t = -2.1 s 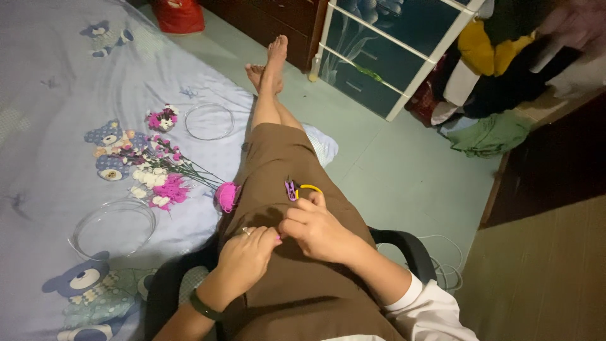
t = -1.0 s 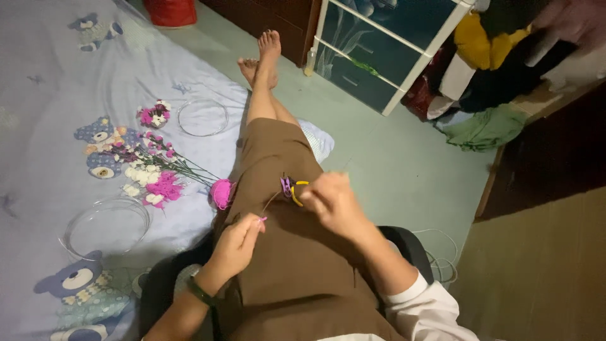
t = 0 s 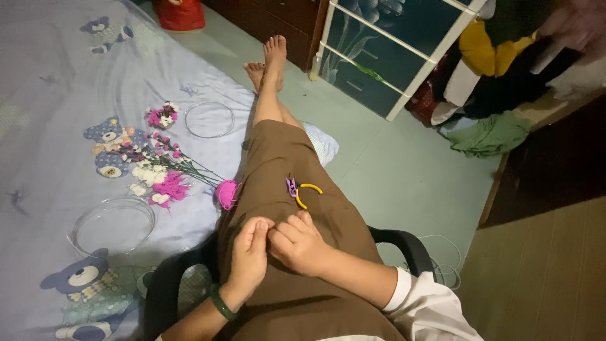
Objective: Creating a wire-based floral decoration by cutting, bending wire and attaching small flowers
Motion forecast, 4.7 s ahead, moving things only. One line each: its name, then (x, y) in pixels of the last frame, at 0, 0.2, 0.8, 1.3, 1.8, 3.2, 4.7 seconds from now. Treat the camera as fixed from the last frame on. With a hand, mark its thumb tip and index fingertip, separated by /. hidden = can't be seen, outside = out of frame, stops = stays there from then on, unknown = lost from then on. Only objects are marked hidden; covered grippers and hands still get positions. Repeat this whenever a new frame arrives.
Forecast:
small pink yarn flower on wire stem: (262, 226) (259, 227) (269, 229) (278, 232) hidden (264, 225) (254, 220)
yellow-handled pliers: (301, 190) (301, 190) (301, 190) (301, 190) (301, 190) (300, 191) (314, 200)
left hand: (261, 223)/(271, 225) (251, 219)/(264, 225) (274, 229)/(279, 241) (266, 225)/(283, 231) (275, 230)/(283, 231) (263, 224)/(270, 231) (253, 219)/(261, 225)
right hand: (272, 244)/(270, 233) (270, 240)/(277, 236) (283, 223)/(283, 227) (288, 222)/(287, 227) (281, 226)/(281, 226) (311, 179)/(311, 179) (307, 193)/(312, 195)

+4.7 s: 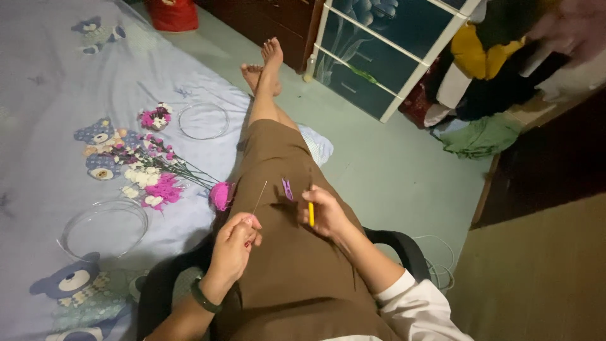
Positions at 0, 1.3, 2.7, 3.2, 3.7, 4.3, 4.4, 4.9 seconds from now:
small pink yarn flower on wire stem: (250, 222) (245, 224) (251, 231) (252, 235) stops
yellow-handled pliers: (311, 202) (262, 235) (269, 226) (267, 229) (266, 232) stops
left hand: (249, 221)/(257, 227) (242, 227)/(243, 222) (248, 234)/(250, 231) (250, 236)/(249, 236) stops
right hand: (303, 195)/(308, 196) (263, 240)/(269, 253) (263, 241)/(274, 242) (263, 243)/(270, 244) (262, 245)/(272, 249) stops

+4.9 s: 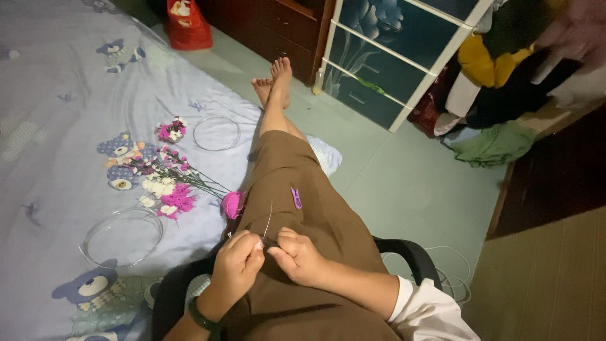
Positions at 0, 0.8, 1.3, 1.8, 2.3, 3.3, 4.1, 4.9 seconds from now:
small pink yarn flower on wire stem: (260, 243) (257, 238) (252, 237) (255, 229) (260, 229) (250, 243) (261, 236) (257, 237)
left hand: (260, 244)/(258, 244) (261, 237)/(259, 228) (259, 235)/(257, 229) (257, 234)/(253, 229) (261, 236)/(257, 230) (256, 243)/(255, 247) (260, 239)/(262, 232) (258, 235)/(259, 232)

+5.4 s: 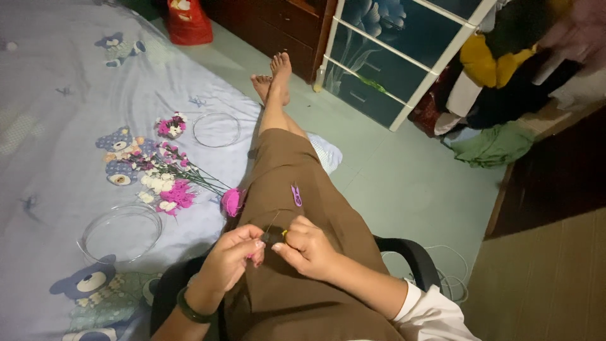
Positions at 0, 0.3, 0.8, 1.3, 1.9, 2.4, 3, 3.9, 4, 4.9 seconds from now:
yellow-handled pliers: (281, 234) (283, 236) (284, 237) (284, 235) (284, 234) (284, 236) (282, 235) (285, 237) (286, 235) (297, 205)
left hand: (258, 241)/(263, 242) (261, 243)/(266, 245) (261, 244)/(265, 244) (262, 244)/(265, 243) (260, 242)/(262, 241) (264, 239)/(263, 232) (261, 238)/(265, 241) (263, 242)/(266, 245) (264, 242)/(267, 244) (263, 230)/(271, 237)
right hand: (277, 247)/(297, 250) (278, 250)/(300, 253) (279, 249)/(302, 253) (279, 248)/(303, 251) (279, 248)/(301, 251) (281, 244)/(304, 251) (279, 246)/(299, 251) (283, 248)/(305, 249) (284, 247)/(306, 249) (281, 212)/(283, 214)

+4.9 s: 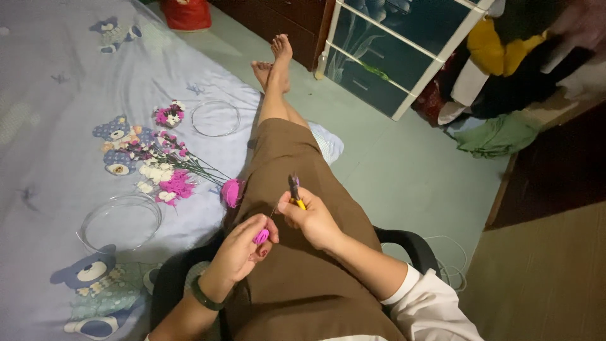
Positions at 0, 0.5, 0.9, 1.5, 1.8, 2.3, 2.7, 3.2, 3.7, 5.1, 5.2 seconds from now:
small pink yarn flower on wire stem: (261, 236) (265, 242) (268, 230) (271, 228) (272, 229) (275, 230) (271, 221) (218, 190) (172, 188) hidden hidden
yellow-handled pliers: (297, 197) (295, 199) (302, 195) (302, 201) (304, 202) (305, 203) (305, 194) (333, 182) (325, 181) (307, 154) (293, 146)
left hand: (262, 222)/(270, 229) (266, 223)/(276, 233) (266, 225)/(274, 230) (271, 228)/(273, 236) (272, 229)/(273, 239) (275, 231)/(273, 240) (269, 220)/(269, 228) (187, 182)/(222, 183) (169, 181)/(172, 183) (240, 181)/(237, 182) (234, 178)/(231, 181)
right hand: (281, 204)/(282, 205) (281, 207)/(283, 206) (288, 204)/(290, 202) (283, 214)/(287, 210) (287, 211)/(289, 208) (288, 212)/(290, 210) (291, 201)/(292, 200) (336, 167)/(324, 172) (326, 164)/(316, 171) (311, 143)/(295, 150) (294, 134)/(284, 139)

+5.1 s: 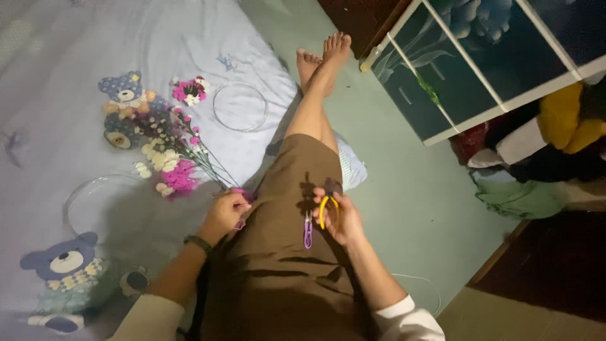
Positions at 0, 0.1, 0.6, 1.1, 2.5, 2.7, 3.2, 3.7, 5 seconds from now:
yellow-handled pliers: (329, 203) (316, 186) (254, 160) (250, 164) (250, 164) (250, 164) (250, 164) (250, 164) (252, 158)
ball of pink yarn: (241, 198) (241, 198) (241, 198) (241, 198) (231, 217) (232, 207) stops
large coil of silver wire: (106, 208) (106, 208) (106, 208) (106, 208) (106, 208) (106, 208) (106, 208) (101, 214) (188, 183)
left hand: (248, 206)/(244, 206) (242, 202)/(238, 203) (228, 212)/(229, 215) (221, 205)/(225, 206) (153, 229)/(152, 219) (129, 221)/(120, 210) (133, 226)/(128, 223) (120, 227)/(121, 217) (135, 190)/(147, 190)
right hand: (337, 191)/(317, 191) (322, 174)/(309, 174) (242, 155)/(250, 161) (270, 157)/(265, 157) (241, 211)/(238, 209) (297, 179)/(294, 178) (302, 222)/(322, 203) (293, 234)/(316, 211) (241, 164)/(257, 158)

